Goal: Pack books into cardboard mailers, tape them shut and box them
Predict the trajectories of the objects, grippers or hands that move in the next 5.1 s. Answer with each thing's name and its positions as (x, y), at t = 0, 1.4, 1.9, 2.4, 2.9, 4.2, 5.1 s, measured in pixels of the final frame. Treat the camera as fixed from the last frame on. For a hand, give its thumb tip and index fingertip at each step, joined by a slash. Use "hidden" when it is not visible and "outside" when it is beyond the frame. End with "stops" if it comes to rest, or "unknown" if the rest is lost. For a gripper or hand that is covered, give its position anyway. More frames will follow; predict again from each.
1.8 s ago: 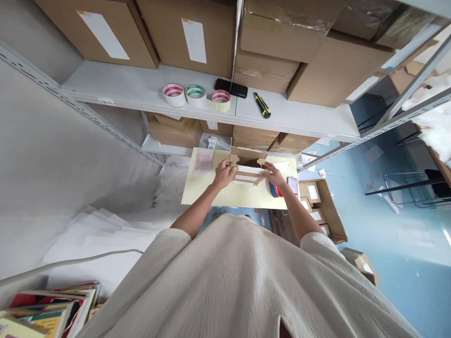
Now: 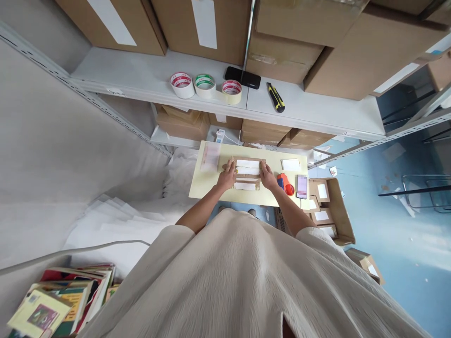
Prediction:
blue and orange tape dispenser: (284, 184) hidden (265, 163) (262, 164) (254, 162) (239, 161) (240, 161)
left hand: (236, 172)/(235, 162) (250, 177)/(253, 168) (245, 168)/(249, 162) (251, 158)/(249, 151) unknown

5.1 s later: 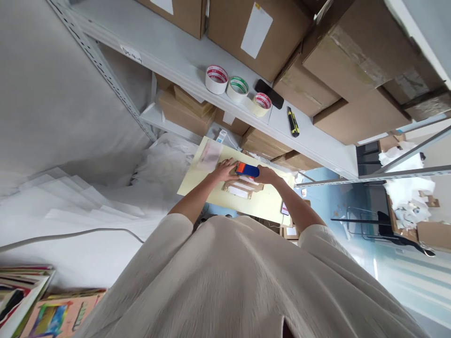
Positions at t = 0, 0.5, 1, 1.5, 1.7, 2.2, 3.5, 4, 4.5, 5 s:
blue and orange tape dispenser: (247, 170) (252, 171) (281, 180) (282, 183) (283, 182) (283, 183) (285, 190) (290, 191) (283, 191) (277, 192)
left hand: (238, 179)/(239, 162) (236, 179)/(238, 162) (235, 179)/(238, 162) (248, 178)/(247, 162) (253, 182)/(249, 164) (251, 182)/(246, 161) (251, 183)/(247, 163) stops
right hand: (251, 179)/(256, 172) (255, 181)/(258, 173) (278, 191)/(283, 184) (280, 192)/(283, 186) (282, 191)/(285, 184) (282, 194)/(284, 186) (286, 201)/(287, 193) (289, 202)/(289, 194) unknown

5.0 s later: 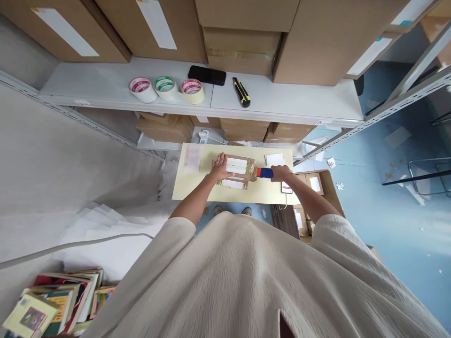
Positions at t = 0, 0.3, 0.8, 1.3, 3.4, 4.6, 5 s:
left hand: (236, 174)/(227, 154) (237, 174)/(227, 154) (238, 174)/(228, 155) (236, 173)/(228, 156) (219, 164)/(215, 161) (207, 163)/(205, 155) (189, 164)/(185, 160)
right hand: (273, 182)/(272, 173) (263, 181)/(262, 173) (270, 178)/(277, 177) (262, 174)/(266, 173) unknown

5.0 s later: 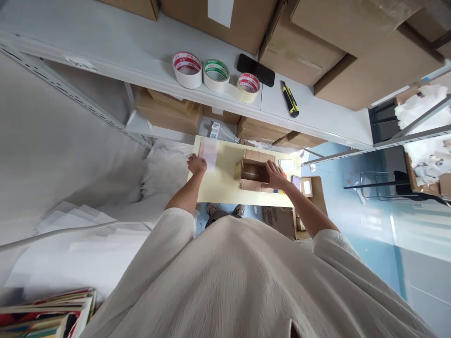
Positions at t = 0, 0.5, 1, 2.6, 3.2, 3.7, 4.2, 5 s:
pink book in white foam wrap: (207, 152) (207, 152) (225, 130) hidden hidden hidden hidden hidden
left hand: (203, 161)/(197, 156) (204, 162)/(200, 157) (227, 141)/(214, 130) (250, 176)/(248, 168) (250, 169)/(247, 161) (250, 168)/(246, 159) (247, 169)/(246, 159) (256, 178)/(259, 166)
right hand: (259, 186)/(265, 161) (258, 186)/(265, 160) (259, 185)/(264, 160) (274, 172)/(273, 179) (274, 173)/(271, 169) (278, 164)/(275, 167) (270, 170)/(266, 163) (269, 176)/(265, 168)

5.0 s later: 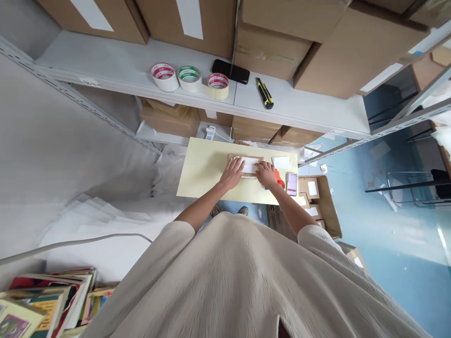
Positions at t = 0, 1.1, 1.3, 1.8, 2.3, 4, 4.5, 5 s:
blue and orange tape dispenser: (276, 180) (276, 179) (277, 170) (253, 162) (256, 163) (243, 161) stops
left hand: (241, 173)/(245, 162) (236, 177)/(239, 164) (239, 179)/(240, 163) (235, 174)/(240, 162) (243, 156)/(243, 151) (215, 161)/(208, 154) (224, 164)/(217, 160) (227, 165)/(227, 160)
right hand: (257, 172)/(253, 165) (275, 180)/(275, 183) (283, 169)/(281, 173) (252, 170)/(262, 164) (252, 171)/(262, 164) (256, 167)/(256, 160) stops

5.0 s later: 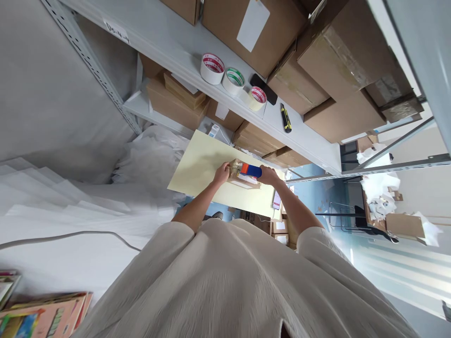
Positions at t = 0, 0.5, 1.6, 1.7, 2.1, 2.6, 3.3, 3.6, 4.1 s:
blue and orange tape dispenser: (251, 170) (251, 171) (275, 179) (279, 181) (275, 183) (262, 181) (261, 183) (265, 186) (263, 190)
left hand: (230, 168)/(231, 164) (240, 176)/(241, 158) (240, 179)/(237, 160) stops
right hand: (258, 179)/(259, 172) (258, 179)/(259, 173) (278, 189)/(281, 183) (283, 190)/(285, 185) (279, 192)/(280, 187) (269, 189)/(268, 182) (260, 191)/(264, 185) (268, 189)/(267, 191) (266, 196)/(264, 192)

